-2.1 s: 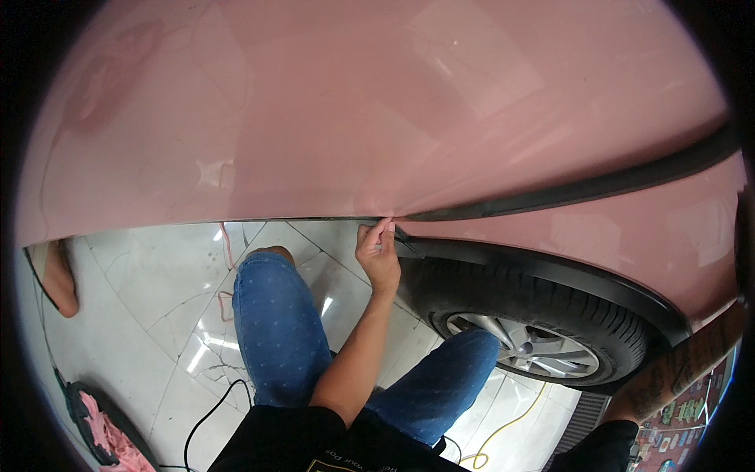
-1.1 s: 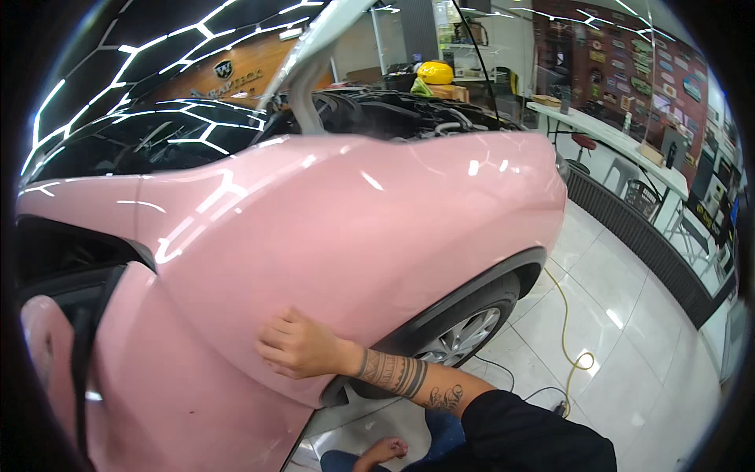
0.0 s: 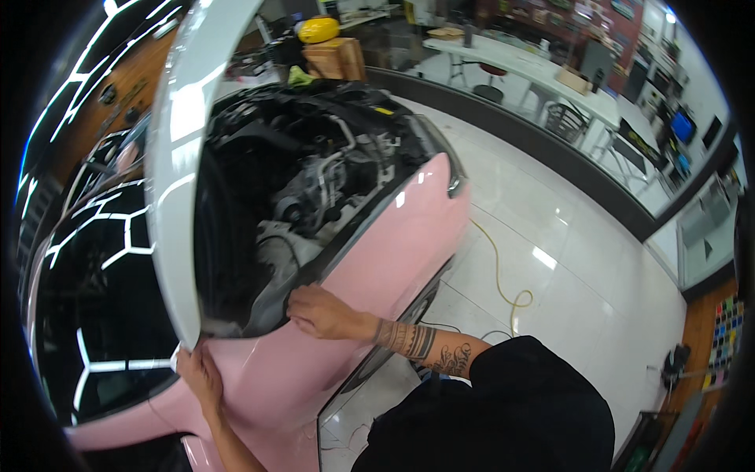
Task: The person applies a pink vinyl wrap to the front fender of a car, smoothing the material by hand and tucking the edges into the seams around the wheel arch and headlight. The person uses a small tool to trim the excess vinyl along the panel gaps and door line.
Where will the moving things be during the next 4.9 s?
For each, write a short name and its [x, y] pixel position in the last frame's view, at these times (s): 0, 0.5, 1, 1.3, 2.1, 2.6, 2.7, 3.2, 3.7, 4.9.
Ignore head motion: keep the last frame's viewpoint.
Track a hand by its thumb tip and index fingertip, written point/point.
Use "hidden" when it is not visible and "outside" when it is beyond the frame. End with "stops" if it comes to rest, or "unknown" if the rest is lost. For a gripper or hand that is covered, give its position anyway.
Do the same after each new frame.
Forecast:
left hand: [203, 345]/[202, 337] [209, 335]/[207, 330] [200, 334]/[195, 330] [204, 360]/[192, 363] [351, 264]/[338, 257] [353, 262]/[337, 257] [350, 264]/[334, 260] [344, 262]/[328, 256] [348, 259]/[333, 250] [444, 163]/[438, 163]
right hand: [301, 315]/[296, 310] [331, 263]/[330, 257] [431, 178]/[428, 173] [452, 150]/[446, 147] [450, 162]/[448, 162] [451, 166]/[449, 163] [451, 166]/[449, 163] [447, 160]/[445, 160] [449, 166]/[448, 163] [449, 157]/[445, 157]

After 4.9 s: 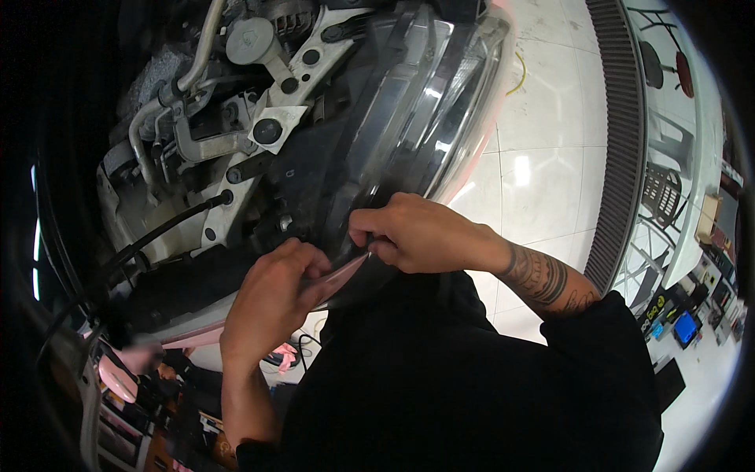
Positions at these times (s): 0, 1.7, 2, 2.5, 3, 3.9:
left hand: [325, 287]/[323, 269] [306, 289]/[305, 281] [306, 290]/[305, 283] [305, 285]/[304, 280] [248, 297]/[251, 281] [213, 323]/[208, 309]
right hand: [378, 245]/[368, 237] [384, 241]/[378, 239] [371, 247]/[367, 247] [368, 244]/[366, 242] [323, 284]/[308, 277] [324, 275]/[306, 270]

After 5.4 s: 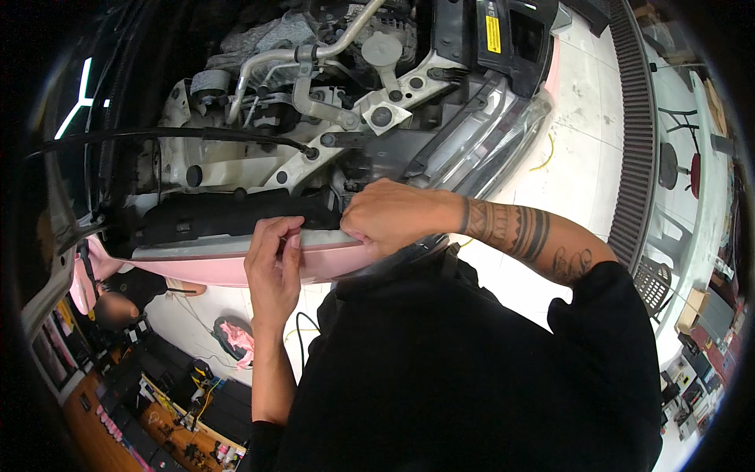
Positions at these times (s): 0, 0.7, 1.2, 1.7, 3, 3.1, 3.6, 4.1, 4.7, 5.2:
small pink vinyl scrap: hidden hidden hidden hidden hidden [372, 225] [401, 212] [512, 177] [517, 222] hidden
left hand: [295, 236]/[299, 222] [362, 244]/[361, 236] [352, 237]/[348, 235] [350, 239]/[349, 232] [359, 237]/[358, 234] [361, 238]/[359, 235] [358, 205]/[369, 191] [355, 244]/[367, 233] [352, 241]/[366, 237] [361, 235]/[361, 229]
right hand: [371, 244]/[373, 230] [400, 205]/[399, 202] [382, 227]/[376, 224] [365, 235]/[367, 228] [377, 232]/[376, 232] [381, 234]/[379, 234] [407, 213]/[404, 217] [509, 176]/[508, 165] [515, 228]/[516, 218] [496, 294]/[498, 295]

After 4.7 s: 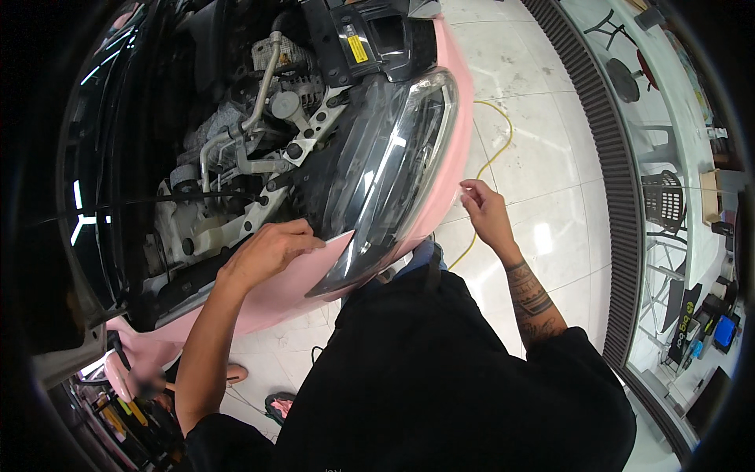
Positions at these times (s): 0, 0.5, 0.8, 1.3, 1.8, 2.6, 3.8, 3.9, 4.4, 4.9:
long pink vinyl strip: hidden hidden hidden hidden [319, 238] [151, 261] [122, 355] [117, 360] [89, 363] [85, 360]
left hand: [305, 254]/[316, 247] [312, 247]/[311, 243] [310, 241]/[308, 237] [316, 232]/[321, 230] [304, 228]/[304, 228] [133, 285]/[129, 271] [95, 383]/[99, 371] [91, 388]/[92, 375] [68, 385]/[66, 377] [134, 335]/[123, 323]
right hand: [464, 196]/[462, 187] [506, 278]/[509, 278] [484, 319]/[487, 318] [464, 340]/[463, 340] [342, 241]/[343, 230] [150, 273]/[168, 272] [176, 325]/[176, 314] [172, 326]/[174, 315] [142, 336]/[148, 333] [86, 368]/[90, 362]

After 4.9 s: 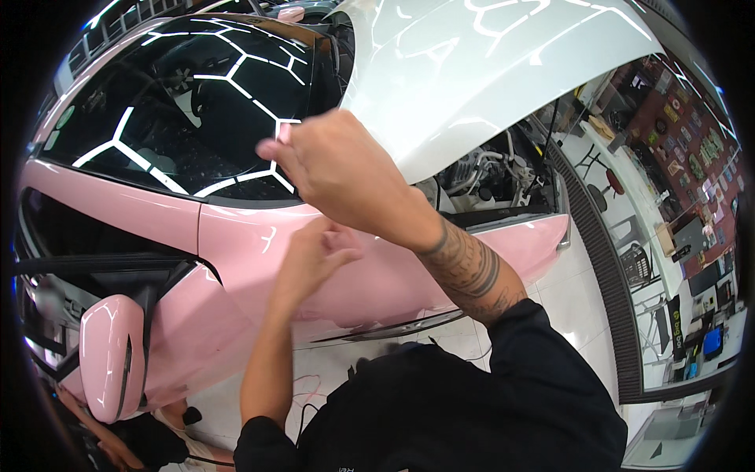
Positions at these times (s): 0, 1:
long pink vinyl strip: [283, 135] [554, 259]
left hand: [350, 246]/[344, 215] [321, 195]/[321, 196]
right hand: [259, 140]/[289, 153] [568, 269]/[544, 262]

